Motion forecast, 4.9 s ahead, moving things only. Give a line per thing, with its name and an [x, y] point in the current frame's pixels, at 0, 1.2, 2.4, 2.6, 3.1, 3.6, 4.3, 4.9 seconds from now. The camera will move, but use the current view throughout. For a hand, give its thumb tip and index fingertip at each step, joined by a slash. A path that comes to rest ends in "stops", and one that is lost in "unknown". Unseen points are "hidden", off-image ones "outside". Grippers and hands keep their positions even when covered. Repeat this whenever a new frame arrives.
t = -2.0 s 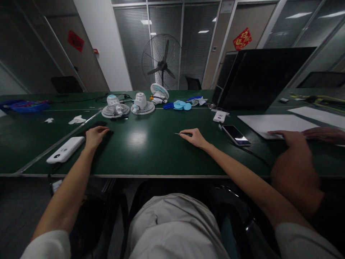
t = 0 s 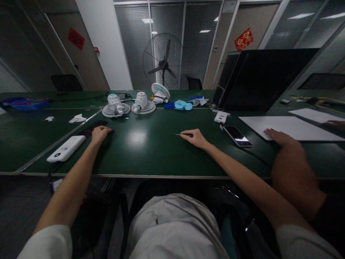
small black-handled screwdriver: [186, 135] [179, 126] [177, 130] [177, 129] [180, 122] stops
small black part with green circuit board: [109, 131] [167, 125] [166, 128] [166, 128] [165, 127] [143, 115] stops
left hand: [110, 131]/[110, 131] [170, 130]/[170, 126] [170, 130]/[170, 130] [170, 130]/[170, 131] [164, 131]/[167, 131] [139, 122]/[138, 121] unknown
right hand: [182, 136]/[179, 135] [177, 126]/[176, 126] [177, 130]/[175, 130] [176, 130]/[174, 130] [178, 123]/[177, 123] stops

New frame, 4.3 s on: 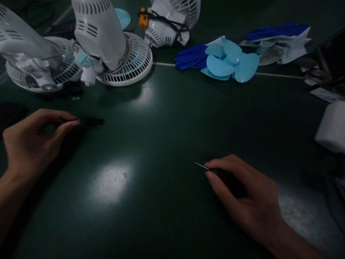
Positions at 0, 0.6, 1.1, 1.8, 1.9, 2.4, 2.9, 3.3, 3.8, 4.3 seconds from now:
small black-handled screwdriver: [221, 175] [218, 176] [216, 177] [200, 194] [200, 194] [197, 194] [195, 196] [189, 201] [192, 202] [197, 200]
small black part with green circuit board: [94, 122] [90, 123] [101, 131] [160, 188] [161, 188] [159, 190] [159, 191] [161, 197] [160, 196] [160, 194]
right hand: [210, 174]/[206, 168] [208, 175]/[204, 171] [206, 175]/[201, 171] [195, 194]/[186, 188] [194, 195]/[186, 189] [189, 194]/[183, 189] [187, 200]/[182, 195] [181, 203]/[175, 196] [186, 201]/[178, 196] [189, 197]/[182, 195]

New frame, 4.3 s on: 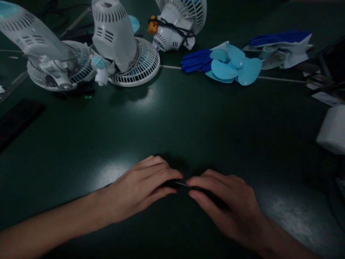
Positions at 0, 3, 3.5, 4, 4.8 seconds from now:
small black-handled screwdriver: [203, 191] [211, 183] [211, 184] [210, 184] [209, 186]
small black part with green circuit board: [169, 184] [91, 121] stops
right hand: [195, 189]/[189, 187] [202, 183]/[196, 181] [203, 183]/[196, 181] [202, 184]/[196, 183] [201, 185]/[195, 184]

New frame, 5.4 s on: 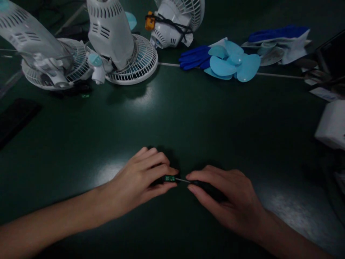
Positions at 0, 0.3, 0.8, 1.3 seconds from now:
small black-handled screwdriver: [202, 186] [203, 189] [199, 190] [225, 170]
small black part with green circuit board: [168, 178] [167, 178] [167, 181] [174, 192]
left hand: [172, 184]/[177, 175] [170, 182]/[176, 175] [171, 187]/[177, 180] [178, 201]/[184, 193]
right hand: [194, 185]/[188, 182] [196, 186]/[191, 187] [192, 189]/[186, 189] [215, 168]/[212, 168]

